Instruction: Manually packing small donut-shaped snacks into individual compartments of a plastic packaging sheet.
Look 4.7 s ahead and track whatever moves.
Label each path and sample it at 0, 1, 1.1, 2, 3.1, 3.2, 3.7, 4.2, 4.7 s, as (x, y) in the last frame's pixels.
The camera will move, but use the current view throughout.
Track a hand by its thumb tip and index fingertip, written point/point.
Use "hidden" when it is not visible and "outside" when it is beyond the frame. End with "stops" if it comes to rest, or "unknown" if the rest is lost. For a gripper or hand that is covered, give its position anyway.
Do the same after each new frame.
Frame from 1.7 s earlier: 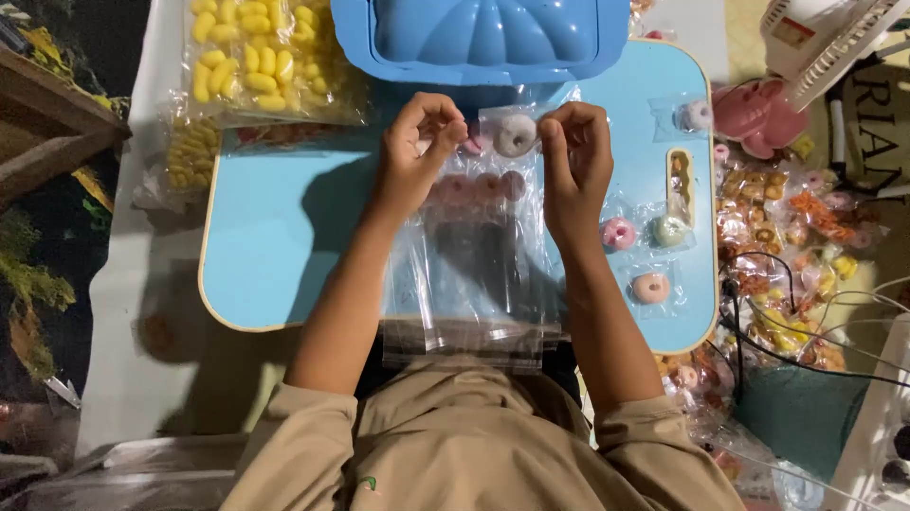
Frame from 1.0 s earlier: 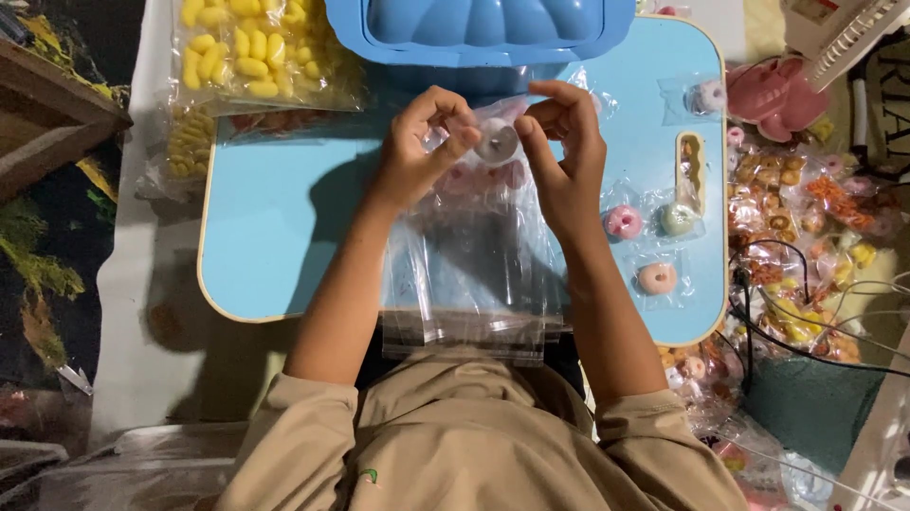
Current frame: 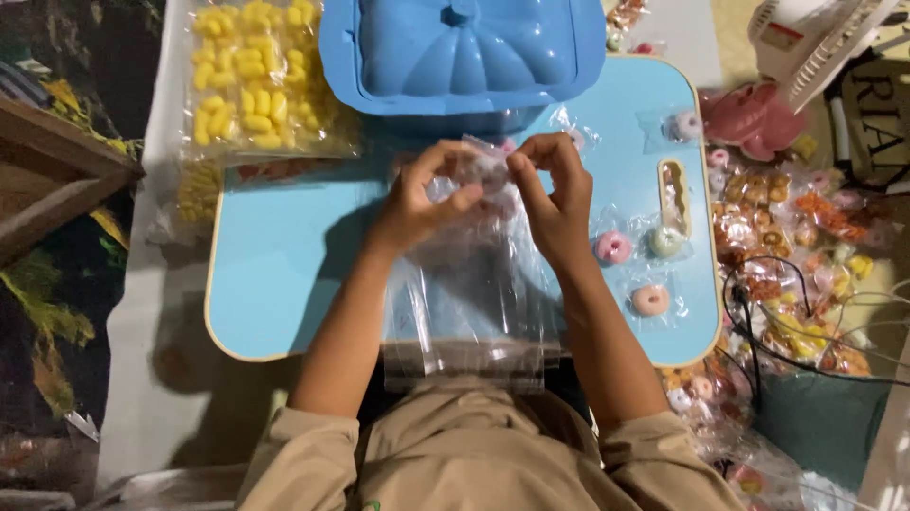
wrapped white donut snack: (488, 172) (544, 392) (517, 396) (480, 364) hidden hidden (442, 307) (433, 283) (423, 270)
left hand: (483, 193)/(480, 154) (506, 369)/(513, 257) (476, 326)/(489, 283) (476, 314)/(463, 312) (472, 317)/(462, 314) (471, 317)/(460, 316) (417, 294)/(401, 260) (408, 293)/(392, 254) (407, 294)/(396, 256)
right hand: (513, 152)/(520, 156) (573, 376)/(562, 370) (543, 381)/(529, 374) (503, 432)/(472, 394) (473, 338)/(464, 322) (468, 342)/(457, 302) (471, 362)/(444, 316) (469, 335)/(444, 298) (456, 329)/(429, 286)

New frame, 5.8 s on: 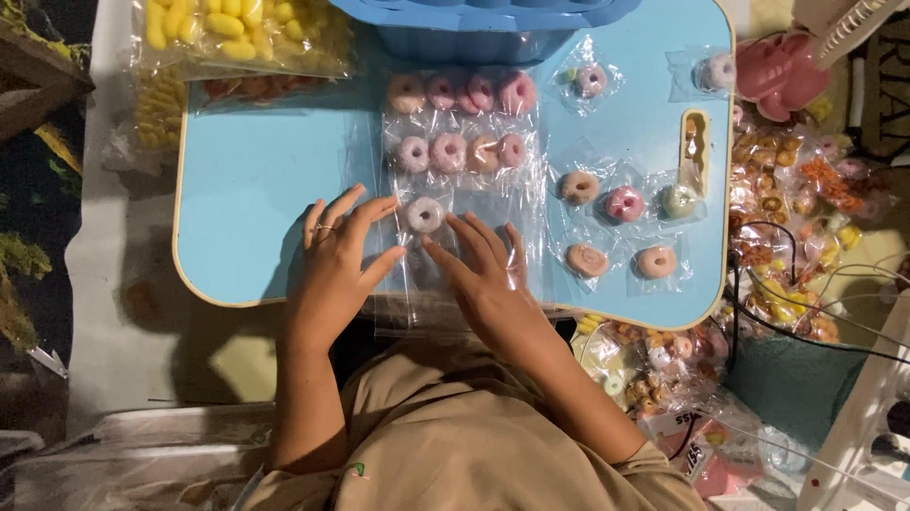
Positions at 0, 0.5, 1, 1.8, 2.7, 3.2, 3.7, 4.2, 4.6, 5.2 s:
wrapped pink donut snack: (623, 204) (623, 204) (623, 204) (623, 204) (623, 202) (543, 166) (420, 83) (406, 112) (446, 139) (462, 153)
left hand: (405, 253)/(394, 204) (406, 252)/(396, 205) (406, 253)/(401, 210) (440, 253)/(443, 233) (430, 248)/(438, 225) (481, 239)/(490, 182) (425, 110)/(405, 53) (405, 130)/(398, 94) (442, 168)/(434, 127) (452, 173)/(448, 134)
right hand: (458, 282)/(426, 240) (464, 281)/(430, 242) (459, 277)/(435, 235) (465, 309)/(443, 268) (615, 258)/(624, 219) (534, 264)/(554, 208) (527, 227)/(524, 181) (574, 245)/(572, 194) (521, 221)/(538, 157) (489, 178)/(502, 139)

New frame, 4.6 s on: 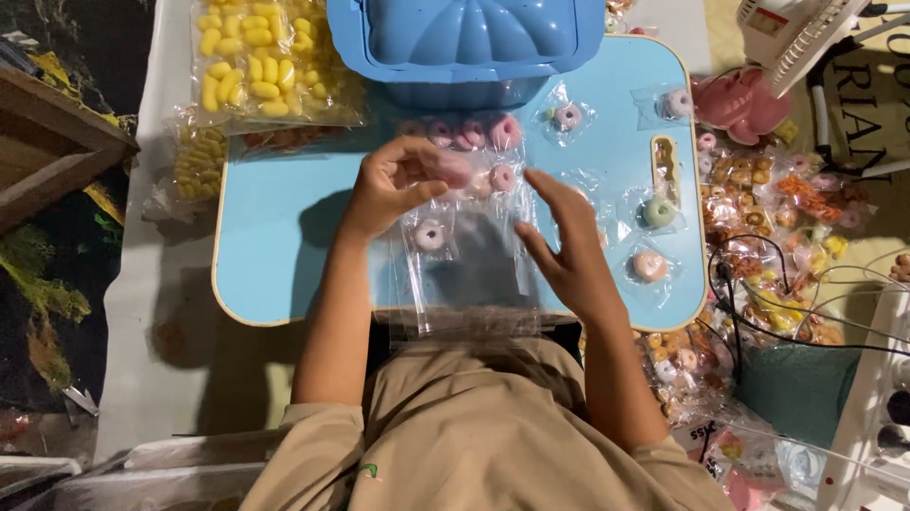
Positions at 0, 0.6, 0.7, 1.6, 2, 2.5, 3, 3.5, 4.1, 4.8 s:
wrapped pink donut snack: (449, 168) (463, 180) (467, 182) (469, 187) (465, 189) (480, 178) (477, 173) (480, 172) (478, 181) (474, 186)
left hand: (447, 189)/(439, 157) (455, 193)/(451, 162) (457, 197)/(453, 165) (451, 188)/(443, 164) (450, 178)/(441, 172) (465, 196)/(454, 167) (464, 182)/(457, 165) (466, 184)/(464, 158) (477, 196)/(460, 182) (477, 202)/(471, 177)
right hand: (516, 228)/(525, 173) (487, 195)/(495, 163) (492, 193)/(497, 170) (507, 184)/(503, 183) (497, 189)/(506, 173) (509, 188)/(528, 160) (502, 189)/(518, 154) (507, 184)/(520, 155) (503, 186)/(515, 158) (495, 194)/(510, 163)

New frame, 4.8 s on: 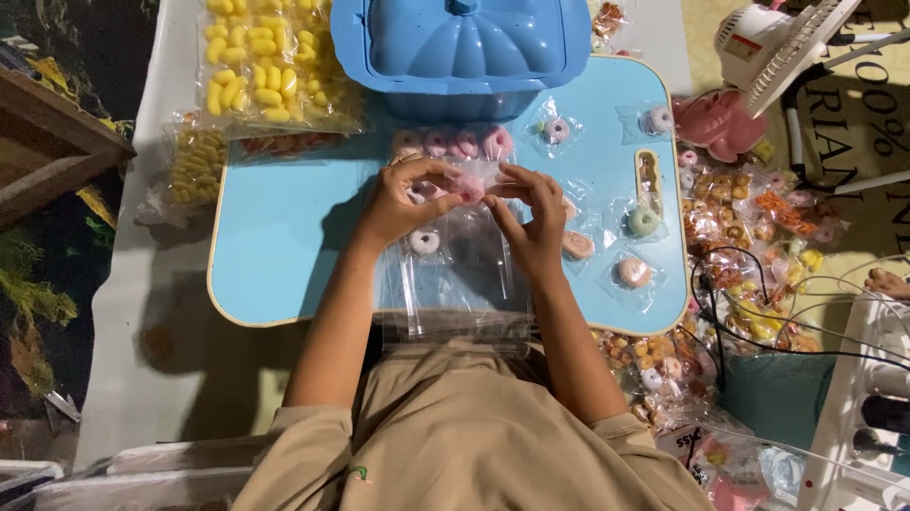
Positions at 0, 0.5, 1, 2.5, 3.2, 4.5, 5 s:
wrapped pink donut snack: (468, 189) (468, 189) (465, 188) (474, 195) (465, 210) (475, 180) (476, 182)
left hand: (471, 204)/(466, 180) (465, 204)/(462, 185) (454, 200)/(450, 184) (460, 183)/(455, 185) (455, 181)/(455, 188) (461, 191)/(459, 169) (465, 197)/(465, 171)
right hand: (488, 198)/(502, 168) (482, 204)/(501, 174) (485, 198)/(494, 182) (504, 188)/(500, 190) (501, 193)/(496, 201) (494, 197)/(526, 149) (495, 196)/(519, 157)

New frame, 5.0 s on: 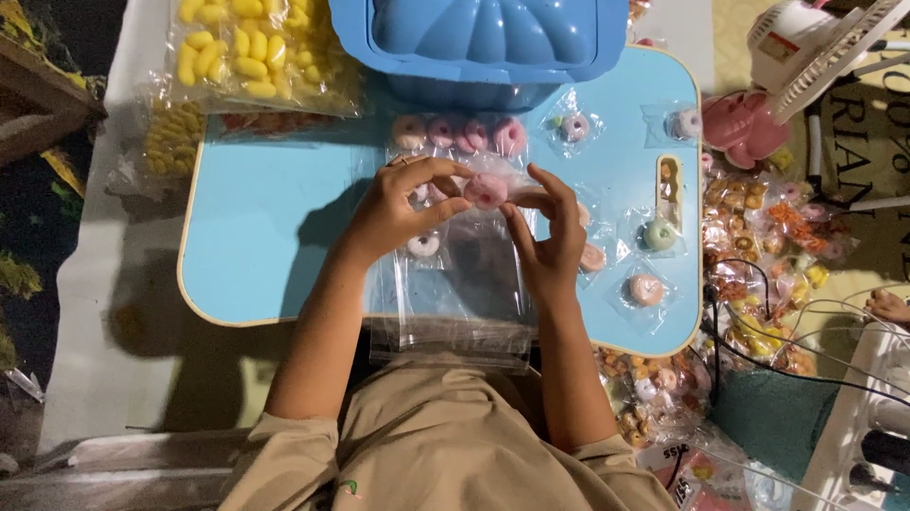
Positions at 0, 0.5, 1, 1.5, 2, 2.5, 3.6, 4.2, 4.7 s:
wrapped pink donut snack: (486, 190) (591, 177) (499, 371) (469, 351) (492, 272) (462, 238) (450, 231) (446, 229) (443, 231)
left hand: (473, 207)/(475, 177) (424, 190)/(423, 165) (465, 349)/(463, 300) (444, 307)/(435, 308) (448, 310)/(440, 310) (449, 308)/(439, 309) (400, 253)/(399, 214) stops
right hand: (507, 206)/(538, 165) (601, 200)/(614, 200) (532, 367)/(534, 360) (497, 355)/(485, 348) (469, 380)/(454, 314) (453, 324)/(440, 258) (424, 311)/(434, 250) (425, 298)/(432, 245) (428, 302)/(434, 241)

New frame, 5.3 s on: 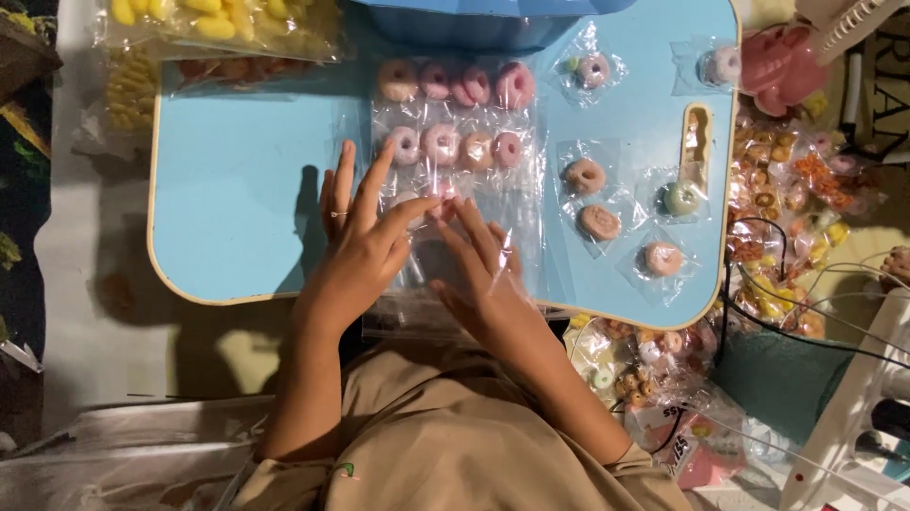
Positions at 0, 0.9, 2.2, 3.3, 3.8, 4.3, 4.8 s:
wrapped peach oval swirl snack: (599, 221) (599, 221) (481, 111) (489, 127) (488, 123) (491, 134) (490, 120)
left hand: (399, 230)/(437, 210) (401, 237)/(451, 214) (477, 121)/(471, 78) (479, 144)/(461, 52) (476, 143)/(460, 63) (478, 138)/(472, 79) (468, 125)/(455, 74)
right hand: (437, 288)/(441, 224) (583, 284)/(576, 237) (501, 130)/(512, 104) (521, 129)/(517, 150) (526, 124)/(548, 93) (526, 127)/(541, 94) (508, 138)/(551, 75)

